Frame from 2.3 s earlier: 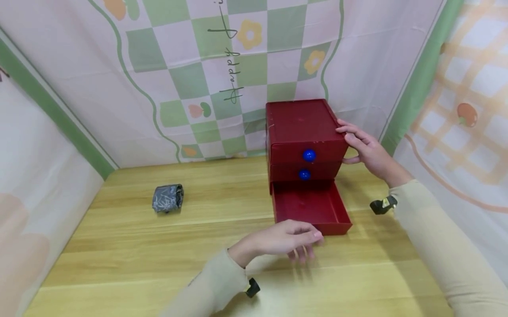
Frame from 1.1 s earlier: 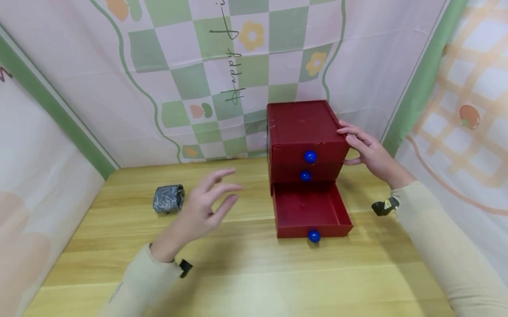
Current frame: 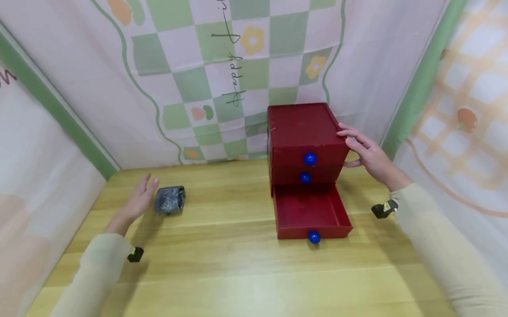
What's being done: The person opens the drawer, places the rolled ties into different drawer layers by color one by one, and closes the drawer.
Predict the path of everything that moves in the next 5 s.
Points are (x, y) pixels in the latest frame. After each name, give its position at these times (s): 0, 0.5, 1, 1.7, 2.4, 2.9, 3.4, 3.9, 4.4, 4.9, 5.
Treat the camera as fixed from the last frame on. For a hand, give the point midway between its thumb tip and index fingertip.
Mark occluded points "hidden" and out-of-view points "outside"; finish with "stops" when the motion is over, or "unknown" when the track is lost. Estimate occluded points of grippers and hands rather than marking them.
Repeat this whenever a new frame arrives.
rolled gray leaf-patterned tie: (170, 200) (170, 200) (174, 199) (178, 200) (178, 201) (180, 201) (183, 203) (186, 200) (193, 197) (203, 196) (206, 197)
left hand: (163, 174) (173, 184) (179, 192) (183, 190) (185, 195) (185, 193) (188, 199) (194, 196) (198, 190) (212, 191) (214, 191)

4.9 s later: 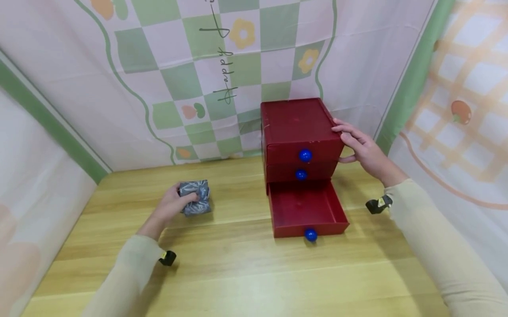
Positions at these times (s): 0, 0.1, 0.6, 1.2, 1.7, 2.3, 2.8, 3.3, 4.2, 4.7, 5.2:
rolled gray leaf-patterned tie: (194, 197) (197, 198) (212, 207) (221, 209) (231, 209) (249, 207) (266, 204) (279, 204) (301, 201) (304, 202) (308, 202)
left hand: (205, 191) (208, 191) (226, 198) (235, 199) (245, 199) (262, 198) (278, 194) (292, 193) (310, 191) (313, 193) (318, 195)

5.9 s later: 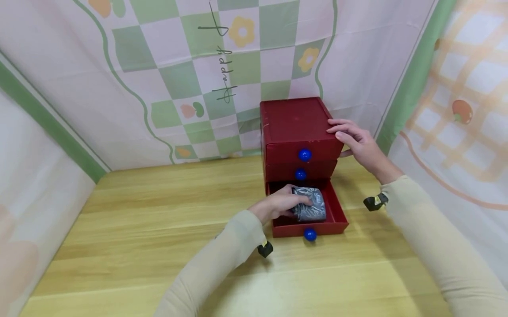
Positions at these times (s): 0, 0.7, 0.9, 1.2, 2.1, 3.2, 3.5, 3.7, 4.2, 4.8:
left hand: (318, 196) (316, 196) (315, 195) (315, 196) (315, 196) (313, 206) (310, 208) (312, 206) (329, 214) (330, 246)

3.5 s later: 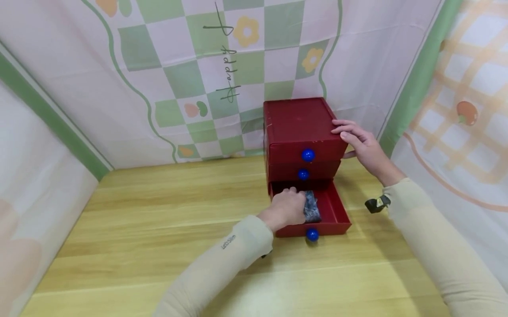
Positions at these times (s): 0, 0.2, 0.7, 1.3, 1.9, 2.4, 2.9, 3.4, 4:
left hand: (313, 209) (314, 206) (333, 215) (333, 246) (330, 255) (331, 255) (330, 252) (332, 241) (327, 244)

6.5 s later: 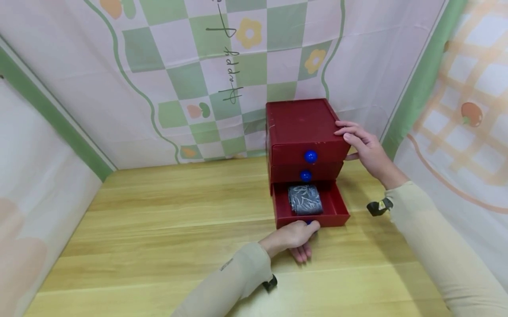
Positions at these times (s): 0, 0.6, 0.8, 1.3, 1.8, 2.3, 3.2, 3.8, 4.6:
red drawer with blue knob: (310, 203) (309, 202) (309, 202) (309, 201) (308, 199) (306, 195) (303, 187) stops
left hand: (326, 238) (326, 235) (325, 235) (324, 233) (324, 228) (322, 218) (318, 198) stops

